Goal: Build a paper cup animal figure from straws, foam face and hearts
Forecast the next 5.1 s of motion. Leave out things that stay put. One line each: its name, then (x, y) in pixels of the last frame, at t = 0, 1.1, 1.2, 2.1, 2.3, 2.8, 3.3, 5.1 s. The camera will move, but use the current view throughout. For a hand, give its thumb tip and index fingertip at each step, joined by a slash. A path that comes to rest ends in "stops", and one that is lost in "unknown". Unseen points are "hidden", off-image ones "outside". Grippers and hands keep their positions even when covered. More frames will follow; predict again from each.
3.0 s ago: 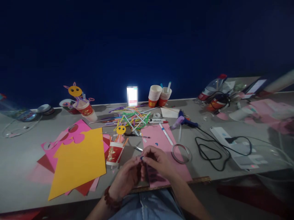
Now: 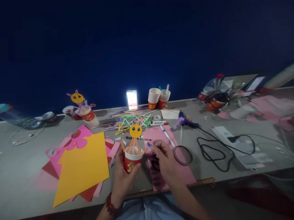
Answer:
pink circle with blue heart: (149, 145) (150, 144) (150, 145) (152, 145) (152, 145) (152, 146) (152, 146) (142, 143)
left hand: (139, 162)/(126, 146) (138, 161)/(127, 147) (138, 161)/(127, 147) (139, 164)/(126, 148) (139, 164)/(126, 148) (139, 164)/(126, 149) (139, 165)/(126, 149) (126, 160)/(120, 149)
right hand: (152, 146)/(155, 151) (150, 146)/(153, 149) (150, 146)/(153, 149) (151, 146)/(155, 143) (151, 145)/(155, 142) (151, 146)/(155, 141) (151, 146)/(154, 140) (160, 143)/(158, 144)

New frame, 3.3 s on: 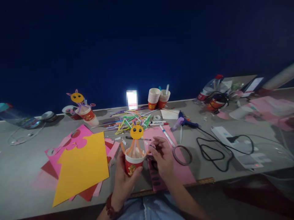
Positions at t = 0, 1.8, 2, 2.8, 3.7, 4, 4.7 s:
red paper cup animal figure with orange straws: (135, 159) (128, 160) (128, 159) (127, 157) (123, 157) stops
pink circle with blue heart: (152, 146) (141, 143) (141, 143) (138, 143) (132, 141) stops
pink circle with blue heart: hidden hidden (159, 145) (156, 154) (143, 162) (143, 164) (143, 166)
left hand: (138, 165)/(126, 149) (126, 160)/(120, 149) unknown
right hand: (151, 146)/(154, 140) (160, 143)/(158, 144) (163, 145)/(158, 144) (159, 152)/(158, 155) (148, 169)/(143, 166) (147, 166)/(143, 167) (147, 165)/(144, 168)

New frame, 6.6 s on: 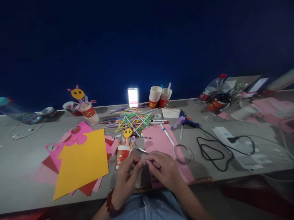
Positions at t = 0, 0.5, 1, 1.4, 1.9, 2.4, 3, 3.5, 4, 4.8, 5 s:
red paper cup animal figure with orange straws: (123, 153) (123, 153) (123, 153) (123, 153) (123, 153) (123, 153) (123, 153) (126, 154) (131, 158) (136, 164) (138, 167)
pink circle with blue heart: (133, 139) (133, 139) (133, 139) (133, 139) (133, 139) (133, 139) (133, 139) (136, 140) (147, 145) (154, 152) (156, 157)
pink circle with blue heart: (144, 159) (142, 159) (145, 159) (144, 162) (142, 159) (142, 162) (140, 162) (132, 166) (139, 172) (155, 169) (166, 151)
left hand: (141, 162)/(143, 167) (140, 160)/(138, 165) (139, 158)/(139, 164) (143, 162)/(139, 165) (141, 159)/(139, 161) (141, 162)/(139, 166) (139, 161)/(138, 165) (124, 151)/(118, 143) (129, 161)/(122, 147) (126, 152)/(130, 147) (129, 152)/(133, 152)
right hand: (148, 161)/(146, 165) (156, 151)/(154, 152) (147, 159)/(150, 161) (145, 162)/(149, 164) (144, 160)/(148, 163) (145, 159)/(144, 155) (143, 162)/(145, 163) (135, 164)/(138, 164) (142, 170)/(144, 169) (159, 165)/(162, 167) (168, 149)/(170, 152)

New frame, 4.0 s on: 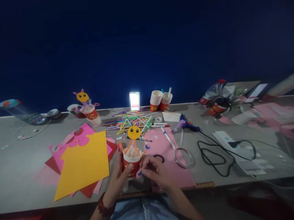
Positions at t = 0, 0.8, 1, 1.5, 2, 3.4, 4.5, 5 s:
red paper cup animal figure with orange straws: (132, 160) (136, 166) (139, 168) (141, 173) (141, 172) (142, 175) (144, 177) (144, 178)
pink circle with blue heart: (147, 147) (154, 154) (156, 159) hidden hidden (162, 168) (165, 171) (166, 172)
pink circle with blue heart: (140, 174) (155, 170) (166, 152) (137, 153) (139, 154) (141, 156) (136, 152) (136, 153)
left hand: (130, 163)/(123, 149) (127, 153)/(131, 149) (130, 154)/(134, 154) (136, 154)/(140, 153) (133, 156)/(136, 155) (138, 157)/(140, 153) stops
right hand: (143, 171)/(144, 170) (159, 166)/(162, 169) (168, 150)/(170, 153) (143, 151)/(141, 154) (146, 151)/(145, 154) (141, 152)/(143, 152) (136, 149)/(138, 151) (136, 151)/(139, 152)

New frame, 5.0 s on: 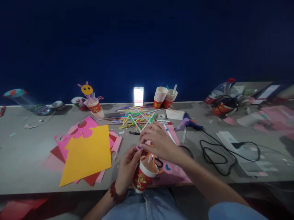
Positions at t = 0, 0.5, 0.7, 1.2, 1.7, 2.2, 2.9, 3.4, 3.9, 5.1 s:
red paper cup animal figure with orange straws: (146, 171) (143, 170) (142, 165) (144, 162) (145, 162) (145, 162) (144, 162) (143, 162) (141, 163) (132, 162)
pink circle with blue heart: (168, 167) (163, 170) (161, 166) (162, 157) (163, 157) (163, 157) (161, 155) (159, 154) (158, 154) (145, 145)
pink circle with blue heart: (139, 147) (136, 146) (133, 144) (130, 142) (130, 144) (130, 144) (129, 144) (128, 145) (126, 146) (120, 144)
left hand: (141, 150)/(144, 149) (138, 148)/(140, 148) (136, 145)/(136, 146) (133, 145)/(134, 144) (132, 143)/(134, 144) (133, 143)/(134, 146) (133, 143)/(132, 145) (131, 144)/(130, 143) (129, 143)/(129, 144) (134, 155)/(131, 147)
right hand: (139, 145)/(143, 147) (167, 136)/(163, 129) (163, 160)/(162, 147) (140, 168)/(141, 154) (141, 170)/(141, 154) (141, 171)/(141, 154) (141, 171)/(140, 155) (140, 171)/(141, 155) (139, 172)/(140, 157) (151, 140)/(149, 140)

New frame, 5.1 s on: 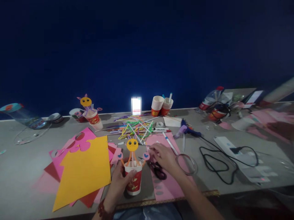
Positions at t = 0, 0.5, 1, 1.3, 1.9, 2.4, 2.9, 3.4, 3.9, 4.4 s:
red paper cup animal figure with orange straws: (133, 175) (137, 175) (134, 173) (132, 173) (131, 173) (132, 171) (130, 171) (136, 169) (132, 168) (132, 163)
pink circle with blue heart: (146, 156) (150, 157) (147, 157) (145, 156) (142, 154) (142, 153) (139, 152) (140, 152) (142, 151) (146, 151)
pink circle with blue heart: (120, 156) (126, 155) (124, 154) (122, 153) (120, 155) (122, 154) (123, 154) (127, 150) (122, 150) (120, 144)
black pen: (148, 145) (153, 142) (162, 146) (158, 150) (159, 150) (153, 157) (156, 153) (154, 156) (158, 146) (154, 146)
right hand: (151, 151)/(150, 150) (158, 144)/(158, 145) (177, 142)/(176, 145) (172, 145)/(171, 147) (174, 149)/(174, 151) (168, 153)/(168, 156) (171, 153)/(171, 155) (169, 154)/(169, 157) (167, 154)/(167, 154) (153, 160)/(152, 152)

